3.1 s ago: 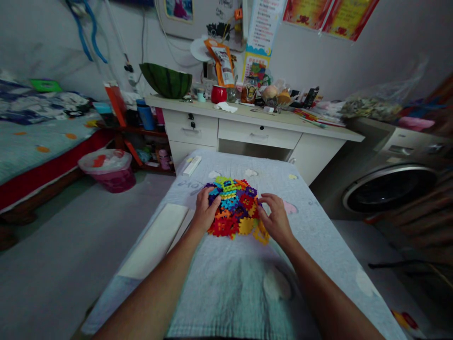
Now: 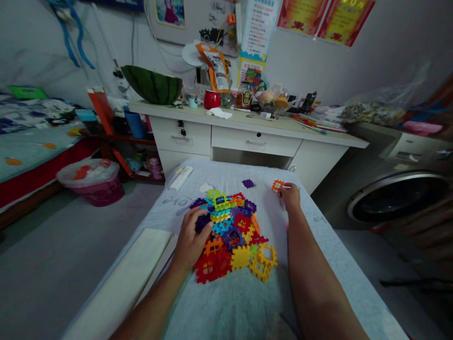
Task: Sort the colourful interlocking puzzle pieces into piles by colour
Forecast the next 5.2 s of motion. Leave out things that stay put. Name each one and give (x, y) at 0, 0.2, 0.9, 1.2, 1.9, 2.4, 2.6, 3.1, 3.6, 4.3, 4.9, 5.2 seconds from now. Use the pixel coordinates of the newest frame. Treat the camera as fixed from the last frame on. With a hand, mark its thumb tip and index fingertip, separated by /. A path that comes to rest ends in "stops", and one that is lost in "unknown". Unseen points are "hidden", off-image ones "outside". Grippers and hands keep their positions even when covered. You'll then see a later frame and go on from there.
lime green square frame piece: (221, 200) (221, 200) (221, 200) (221, 200) (221, 200) (221, 200) (221, 200) (221, 200) (226, 215) (227, 211) (282, 199) (288, 202)

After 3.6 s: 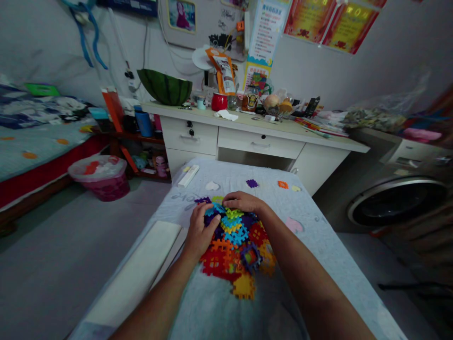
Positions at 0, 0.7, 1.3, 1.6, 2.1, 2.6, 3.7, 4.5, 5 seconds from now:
lime green square frame piece: (232, 212) (234, 207) (284, 199) (290, 202) (292, 202) stops
small purple square piece: (257, 205) (257, 205) (257, 205) (257, 205) (257, 205) (260, 205) (252, 182) stops
red triangle piece: (243, 196) (243, 196) (243, 196) (243, 196) (243, 196) (243, 196) (243, 196) (243, 196) (262, 187)
right hand: (224, 205)/(223, 206) (233, 211)/(230, 204) (288, 196)/(288, 196) (297, 202)/(295, 199) (289, 203)/(295, 200) (262, 210)/(261, 204) (261, 190)/(259, 184) (248, 197)/(245, 195) (265, 187)/(265, 186)

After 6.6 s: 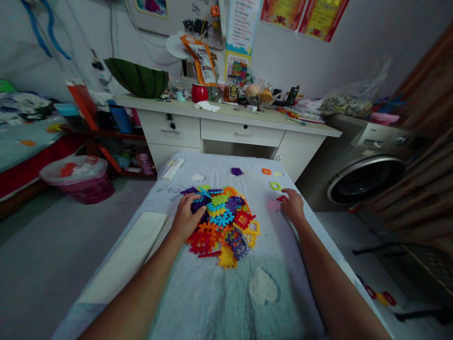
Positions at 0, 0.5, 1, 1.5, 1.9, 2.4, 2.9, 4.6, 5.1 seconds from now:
small orange puzzle piece: hidden (249, 203) (268, 182) (269, 166) (269, 170) (268, 169) (268, 169) hidden hidden
orange gear piece: hidden hidden (230, 191) (230, 191) (230, 191) (230, 191) (229, 191) (264, 168) (266, 170)
right hand: (284, 199)/(279, 191) (253, 205)/(250, 203) (272, 183)/(271, 181) (271, 172)/(269, 167) (272, 175)/(269, 170) (236, 193)/(234, 185) (232, 196)/(226, 187) (266, 171)/(265, 170) (238, 196)/(234, 187)

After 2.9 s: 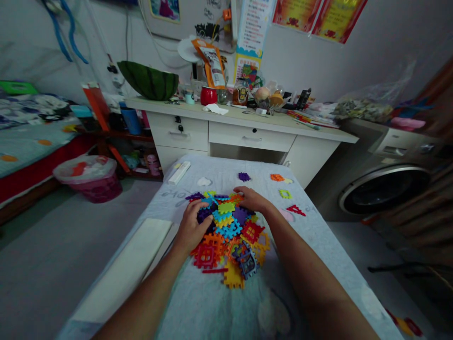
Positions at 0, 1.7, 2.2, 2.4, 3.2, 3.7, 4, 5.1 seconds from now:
orange gear piece: (236, 198) (274, 175) stops
lime green gear piece: hidden (240, 201) (240, 201) (241, 200) (289, 192) stops
white remote control: (180, 172) (180, 172) (180, 172) (180, 172) (180, 172) (180, 172) (180, 172) (187, 178)
left hand: (210, 215)/(208, 206) (209, 214)/(207, 206) (212, 221)/(213, 209) (218, 227)/(220, 216) (195, 199)/(195, 195) (186, 185)/(179, 175) (182, 183)/(171, 174) (191, 189)/(193, 180)
right hand: (240, 204)/(233, 194) (276, 178)/(275, 177) (246, 204)/(242, 194) (248, 202)/(245, 194) (295, 194)/(296, 192) (294, 198)/(293, 192) (287, 200)/(287, 194) (260, 201)/(258, 194)

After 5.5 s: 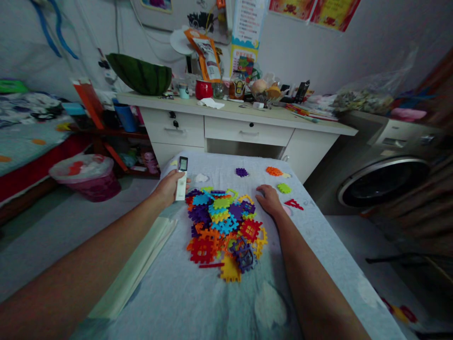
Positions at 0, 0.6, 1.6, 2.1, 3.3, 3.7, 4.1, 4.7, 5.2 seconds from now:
white remote control: (182, 178) (192, 176) (180, 166) (178, 169) (174, 173) stops
purple frame piece: (246, 200) (246, 200) (246, 200) (250, 199) (243, 171) (243, 171) (243, 171) (243, 171) hidden
large purple gear piece: (236, 211) (236, 211) (236, 211) (236, 211) (236, 211) (236, 211) (238, 211) (254, 177) (246, 171)
left hand: (185, 174)/(186, 174) (194, 176)/(195, 176) (180, 172)/(176, 168) (178, 179)/(171, 172) (203, 183)/(197, 177) (207, 201)/(203, 196) (210, 210)/(207, 201) (202, 200)/(203, 199) (203, 200)/(203, 197)
right hand: (257, 196)/(256, 190) (257, 196)/(256, 190) (253, 197)/(253, 196) (252, 208)/(249, 198) (251, 181)/(250, 179) (241, 205)/(238, 201) (243, 212)/(242, 209) (255, 177)/(261, 178) (250, 175)/(253, 173)

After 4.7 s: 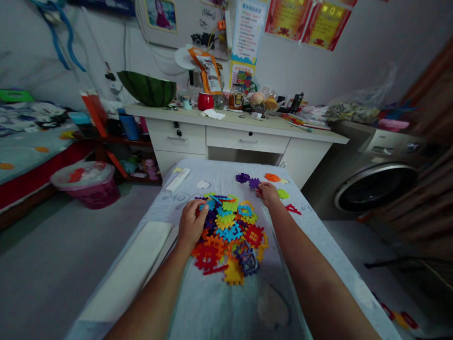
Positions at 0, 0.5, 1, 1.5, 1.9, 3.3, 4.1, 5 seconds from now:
large purple gear piece: (254, 183) (246, 178) (244, 178) (244, 178) (244, 178) hidden hidden hidden
dark purple puzzle piece: (221, 197) (221, 197) (221, 197) (215, 194) (213, 192) (246, 179) stops
light blue puzzle piece: hidden hidden hidden hidden hidden (224, 199) (223, 196) (295, 228)
right hand: (255, 183)/(261, 184) (250, 181)/(253, 179) (226, 196)/(225, 196) (223, 197)/(220, 194) (215, 199)/(210, 190) (250, 189)/(247, 185) (219, 200)/(217, 198) (303, 234)/(299, 229)

